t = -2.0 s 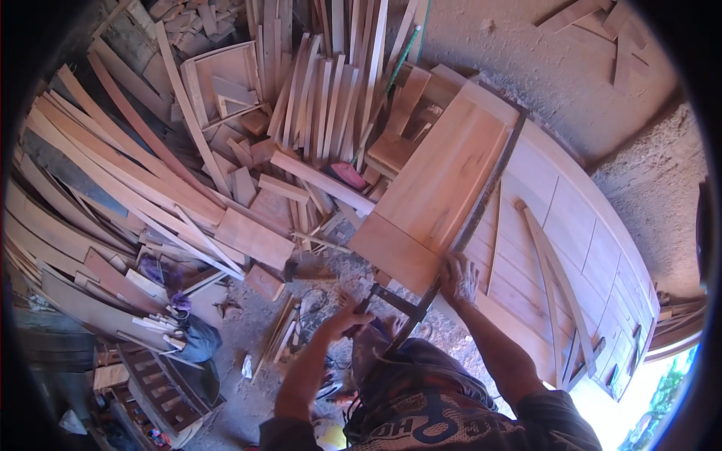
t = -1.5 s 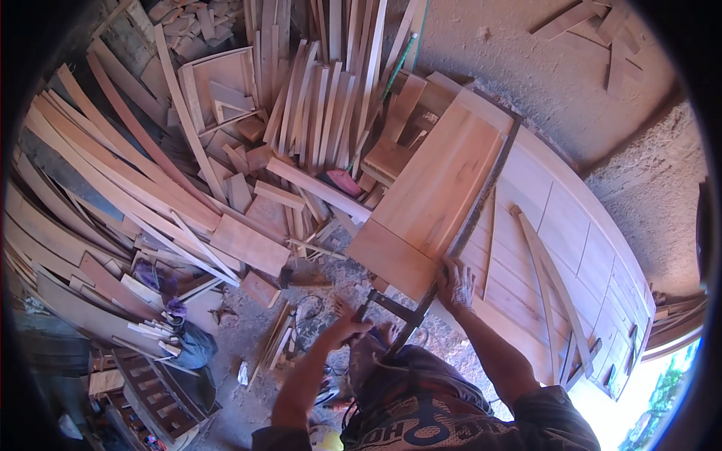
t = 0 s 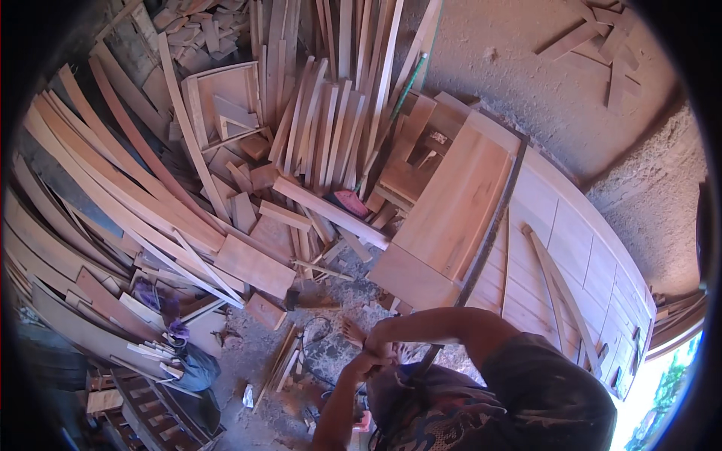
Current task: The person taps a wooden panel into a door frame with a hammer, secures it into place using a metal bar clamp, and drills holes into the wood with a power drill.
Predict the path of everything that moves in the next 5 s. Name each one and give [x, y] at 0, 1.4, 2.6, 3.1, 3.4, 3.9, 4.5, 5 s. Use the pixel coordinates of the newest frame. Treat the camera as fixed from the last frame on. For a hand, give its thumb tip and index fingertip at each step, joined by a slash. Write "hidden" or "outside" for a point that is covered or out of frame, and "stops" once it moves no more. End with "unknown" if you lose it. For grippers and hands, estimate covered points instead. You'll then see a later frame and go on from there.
left hand: [389, 361]/[389, 361] [391, 361]/[383, 355] [392, 359]/[392, 359] [393, 358]/[389, 355] [390, 360]/[383, 354] [386, 358]/[383, 350] [387, 360]/[379, 346] [393, 360]/[392, 348]
right hand: [375, 353]/[376, 350] [378, 353]/[358, 346] [379, 348]/[369, 345] [379, 353]/[368, 346] [376, 355]/[362, 346] [385, 356]/[369, 351] [373, 354]/[369, 346] [377, 359]/[373, 356]

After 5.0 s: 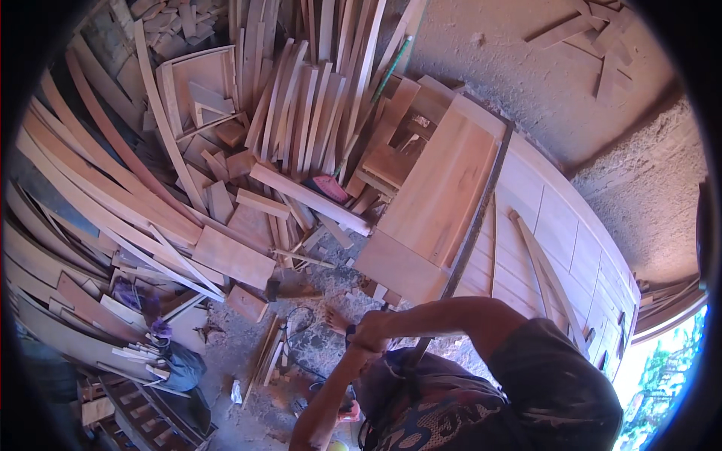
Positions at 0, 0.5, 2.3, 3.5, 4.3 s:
long metal bar clamp: [461, 265] [462, 263] [502, 302] [470, 304] [456, 268]
left hand: [382, 349]/[380, 336] [377, 351]/[380, 343] [333, 342]/[326, 337] [390, 353]/[384, 336] [356, 334]/[356, 335]
right hand: [366, 348]/[361, 345] [358, 344]/[367, 338] [445, 254]/[447, 233] [434, 256]/[440, 236] [432, 379]/[431, 368]

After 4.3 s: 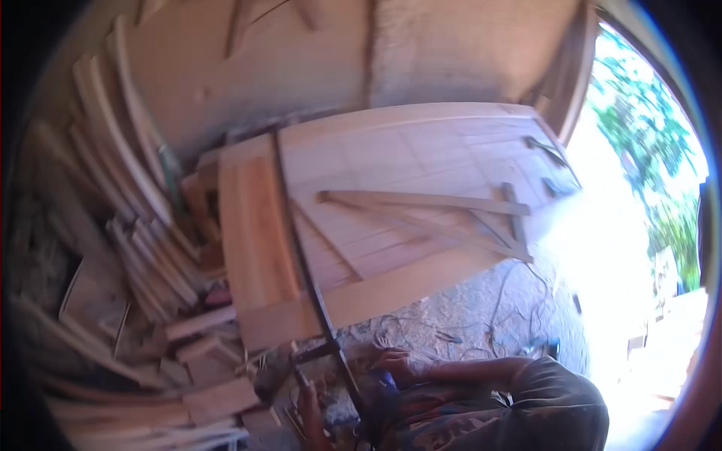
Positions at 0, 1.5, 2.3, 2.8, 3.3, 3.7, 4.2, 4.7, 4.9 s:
long metal bar clamp: [310, 288] [311, 302] [317, 288] stops
wooden-handled hatchet hammer: [554, 188] [555, 199] [473, 290] [396, 347] [362, 408] [319, 417] [271, 399] [251, 381] [250, 378]
left hand: [307, 389]/[312, 388] [354, 419]/[334, 432] [278, 386]/[263, 384] [250, 374]/[241, 369] [240, 307]/[233, 297] [259, 285]/[255, 263] [269, 291]/[273, 267] [276, 277]/[281, 252] [276, 276]/[280, 252]
right hand: [387, 371]/[375, 365] [554, 194]/[554, 186] [474, 270]/[465, 284] [393, 331]/[385, 335] [365, 395]/[359, 389] [319, 413]/[318, 408] [272, 409]/[273, 407] [270, 381]/[265, 385] [271, 376]/[268, 379]

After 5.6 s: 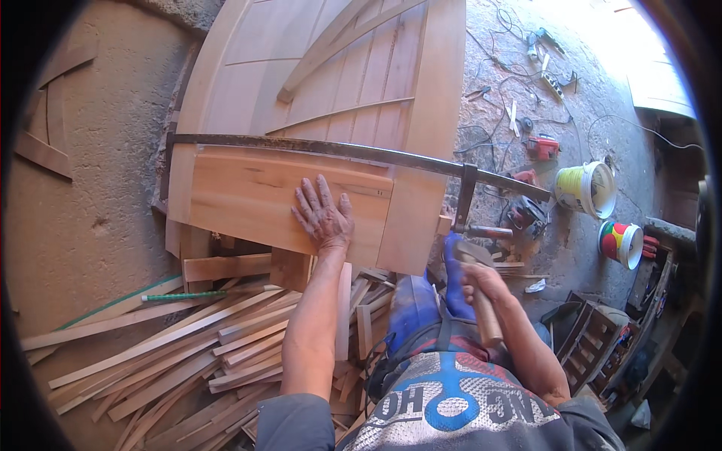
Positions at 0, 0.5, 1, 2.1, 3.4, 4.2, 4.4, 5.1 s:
long metal bar clamp: [381, 156] [381, 156] [381, 156] [381, 156] [381, 156] [381, 156] [377, 153] [357, 137]
wooden-handled hatchet hammer: [479, 288] [457, 284] [442, 285] [500, 186] [421, 100] [383, 91] [385, 109] [385, 109]
right hand: [466, 265]/[467, 268] [433, 265]/[439, 266] [438, 269]/[442, 271] [482, 167]/[484, 175] [419, 118]/[418, 104] [417, 105]/[390, 91] [443, 146]/[418, 141] [484, 221]/[477, 234]

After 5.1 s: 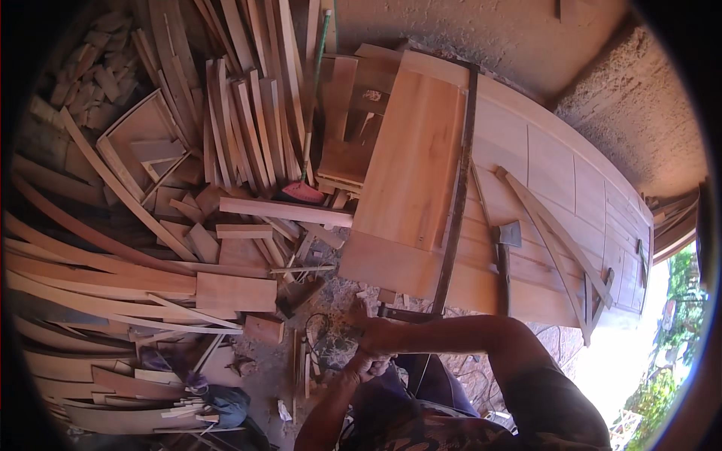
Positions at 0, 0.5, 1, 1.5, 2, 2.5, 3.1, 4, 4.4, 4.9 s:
long metal bar clamp: [453, 235] [453, 237] [457, 226] [454, 225] [453, 228] [462, 223] [459, 215] [451, 249] [444, 272] [550, 286]
left hand: [386, 357]/[392, 356] [390, 347]/[387, 344] [399, 345]/[402, 341] [389, 338]/[380, 336] [392, 335]/[386, 334] [402, 339]/[403, 337] [403, 339]/[405, 334] [383, 328]/[383, 328] [391, 347]/[390, 339] [380, 317]/[370, 321]
right hand: [379, 350]/[365, 344] [369, 349]/[365, 338] [398, 337]/[390, 336] [384, 342]/[364, 336] [387, 339]/[372, 336] [396, 343]/[381, 337] [399, 340]/[387, 334] [402, 209]/[400, 182] [424, 191]/[423, 166] [434, 193]/[416, 184]

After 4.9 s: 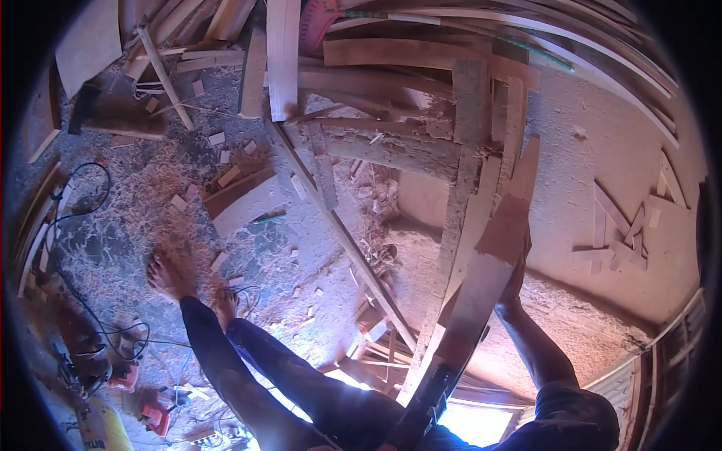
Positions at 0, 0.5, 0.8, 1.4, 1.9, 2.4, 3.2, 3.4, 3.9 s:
long metal bar clamp: [434, 389] [460, 401] [459, 407] [494, 350] [471, 321] [463, 295] [440, 305] [437, 298] [461, 277]
left hand: [172, 258]/[154, 250] [167, 252]/[154, 248] [167, 250]/[155, 248] outside/[343, 429] [331, 448]/outside [303, 437]/[296, 438] [253, 402]/[231, 388] [238, 386]/[199, 356] [257, 421]/[223, 385]

